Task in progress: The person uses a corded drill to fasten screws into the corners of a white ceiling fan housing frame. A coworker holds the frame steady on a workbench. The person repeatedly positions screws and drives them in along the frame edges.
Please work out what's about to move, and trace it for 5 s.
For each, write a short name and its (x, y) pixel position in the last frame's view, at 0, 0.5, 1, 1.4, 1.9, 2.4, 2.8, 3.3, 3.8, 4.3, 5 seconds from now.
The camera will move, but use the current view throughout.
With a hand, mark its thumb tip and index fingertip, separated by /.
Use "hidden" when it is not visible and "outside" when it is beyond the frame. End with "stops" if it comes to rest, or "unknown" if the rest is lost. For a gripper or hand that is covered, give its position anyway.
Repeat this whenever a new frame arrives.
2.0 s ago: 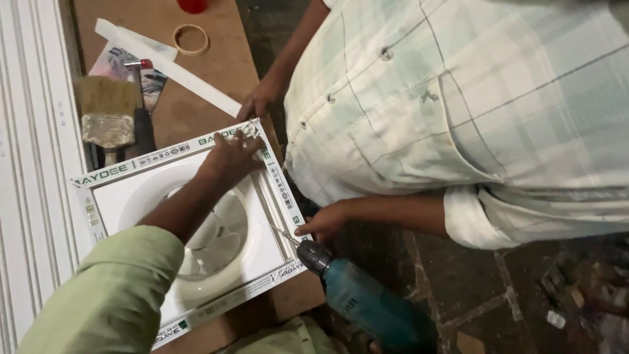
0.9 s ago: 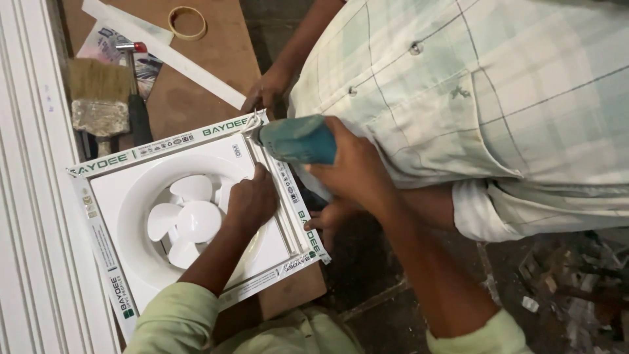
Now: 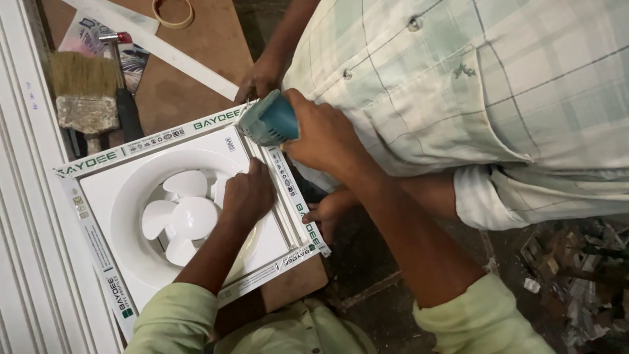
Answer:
teal corded drill: (270, 119) (270, 120) (258, 114) (254, 107) (258, 107) (262, 105) (257, 105) (257, 111) (266, 113) (255, 107) (271, 98)
left hand: (268, 182)/(260, 173) (269, 184)/(262, 178) (272, 184)/(264, 180) (276, 183)/(269, 178) (277, 183)/(271, 179) (278, 183)/(272, 179) (275, 181)/(268, 179) (274, 183)/(268, 177) (277, 184)/(272, 179) (274, 185)/(266, 180) (274, 191)/(269, 186)
right hand: (288, 145)/(288, 96) (289, 147)/(286, 94) (285, 144)/(272, 82) (280, 139)/(269, 78) (282, 140)/(270, 71) (288, 136)/(278, 77) (286, 133)/(273, 76) (284, 144)/(275, 94) (293, 142)/(285, 95) (285, 133)/(275, 84) (304, 131)/(278, 72)

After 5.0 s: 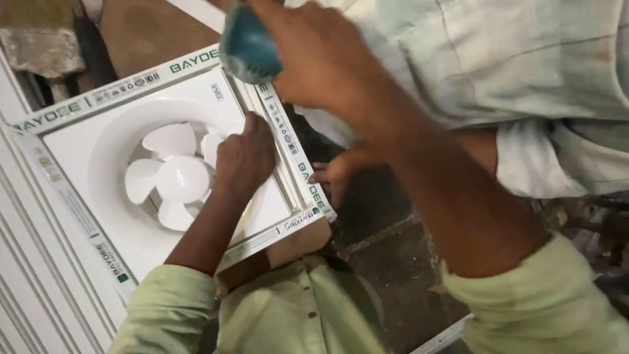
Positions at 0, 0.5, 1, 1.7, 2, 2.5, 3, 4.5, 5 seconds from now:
teal corded drill: (250, 47) (267, 42) (271, 49) (283, 54) (293, 53) (313, 64) (324, 60) (336, 65) (338, 63)
left hand: (265, 144)/(260, 139) (222, 81)/(184, 35) (215, 64)/(198, 50) (239, 100)/(186, 53) (244, 95)/(195, 60) (247, 98)/(221, 63) (256, 102)/(229, 66) (259, 107)/(231, 66) (282, 122)/(225, 64)
right hand: (287, 83)/(256, 17) (293, 77)/(291, 12) (288, 85)/(300, 26) (298, 88)/(311, 32) (306, 91)/(321, 40) (329, 97)/(339, 43) (340, 99)/(350, 42) (350, 105)/(359, 43) (355, 101)/(362, 44)

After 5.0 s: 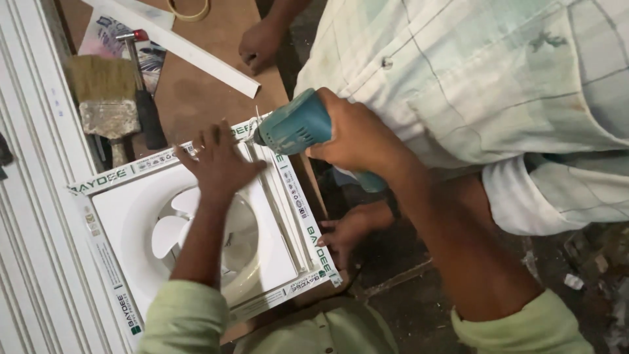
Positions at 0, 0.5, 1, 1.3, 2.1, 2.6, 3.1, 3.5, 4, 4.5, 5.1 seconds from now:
teal corded drill: (295, 124) (310, 130) (308, 128) (299, 128) (281, 127) (271, 128) (260, 129) (248, 136) (262, 143) (379, 298) (427, 307)
left hand: (269, 168)/(221, 124) (265, 162)/(230, 133) (264, 162)/(231, 131) (260, 162)/(229, 132) (253, 161)/(223, 131) (245, 158)/(219, 130) (242, 158)/(214, 130) (241, 156)/(209, 127) (242, 164)/(205, 114) (263, 229)/(258, 223) (271, 191)/(252, 172)
right hand: (310, 152)/(315, 108) (324, 156)/(331, 115) (323, 156)/(332, 108) (316, 157)/(325, 110) (299, 161)/(301, 104) (291, 157)/(289, 102) (282, 157)/(274, 105) (269, 163)/(260, 109) (292, 181)/(291, 131) (299, 223)/(295, 247) (299, 224)/(314, 276)

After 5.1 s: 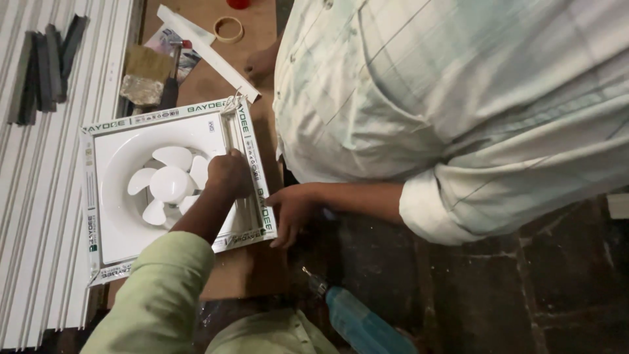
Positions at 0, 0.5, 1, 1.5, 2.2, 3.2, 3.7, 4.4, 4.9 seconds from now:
teal corded drill: (362, 323) (352, 305) (338, 303) (347, 306) (314, 325) (316, 322) (317, 328) (305, 316) (279, 310)
left hand: (246, 178)/(236, 158) (239, 177)/(233, 167) (231, 157)/(229, 150) (219, 161)/(225, 154) (224, 170)/(228, 166) (206, 194)/(213, 184) (217, 185)/(233, 180) (208, 200)/(220, 183) (194, 248)/(196, 227)
right hand: (256, 203)/(256, 257) (260, 181)/(239, 209) (264, 200)/(239, 204) (257, 212)/(239, 218) (255, 213)/(258, 211) (233, 224)/(231, 218) (229, 237)/(223, 221) (241, 227)/(245, 222) (258, 207)/(251, 204)

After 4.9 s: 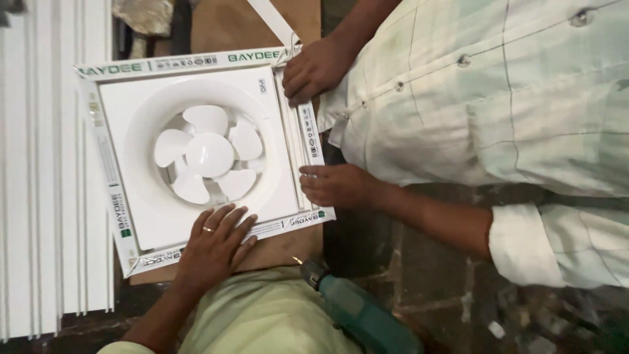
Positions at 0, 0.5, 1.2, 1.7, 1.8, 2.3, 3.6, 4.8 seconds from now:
teal corded drill: (362, 313) (379, 272) (347, 235) (374, 246) (372, 243) (345, 252) (298, 275) (316, 263)
left hand: (250, 241)/(248, 215) (263, 237)/(243, 201) (256, 223)/(233, 189) (261, 219)/(238, 185) (261, 217)/(237, 183) (279, 250)/(262, 230) (252, 298)/(255, 287) (270, 277)/(263, 264)
right hand: (320, 193)/(311, 189) (318, 187)/(318, 185) (337, 167)/(327, 164) (319, 164)/(313, 188) (310, 163)/(306, 188) (319, 235)/(314, 208) (321, 303)/(307, 257) (345, 285)/(320, 249)

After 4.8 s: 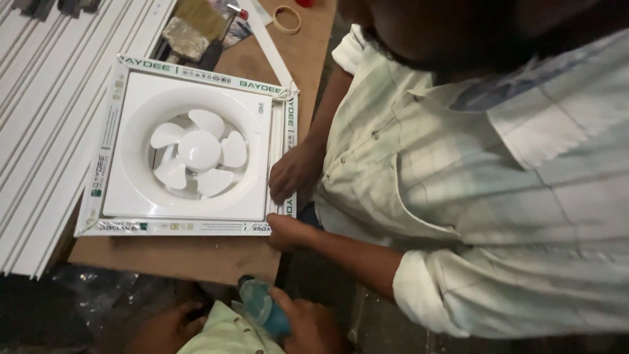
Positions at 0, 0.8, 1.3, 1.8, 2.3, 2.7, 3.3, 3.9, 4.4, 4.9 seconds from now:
teal corded drill: (263, 307) (270, 300) (267, 295) (269, 289) (270, 288) (270, 289) (290, 297) (294, 319) (274, 325) (287, 327)
left hand: (205, 319)/(202, 303) (179, 345)/(170, 337) (181, 316)/(171, 304) (170, 346)/(158, 343) (173, 342)/(161, 340) (172, 345)/(160, 341) (200, 329)/(189, 316) (270, 333)/(267, 288) (253, 337)/(246, 297) (264, 340)/(257, 299)
right hand: (292, 341)/(273, 291) (303, 324)/(273, 286) (293, 313)/(272, 282) (305, 309)/(275, 273) (309, 305)/(274, 270) (307, 306)/(274, 271) (307, 319)/(296, 282) (308, 340)/(301, 297) (300, 352)/(285, 308) (311, 350)/(298, 308)

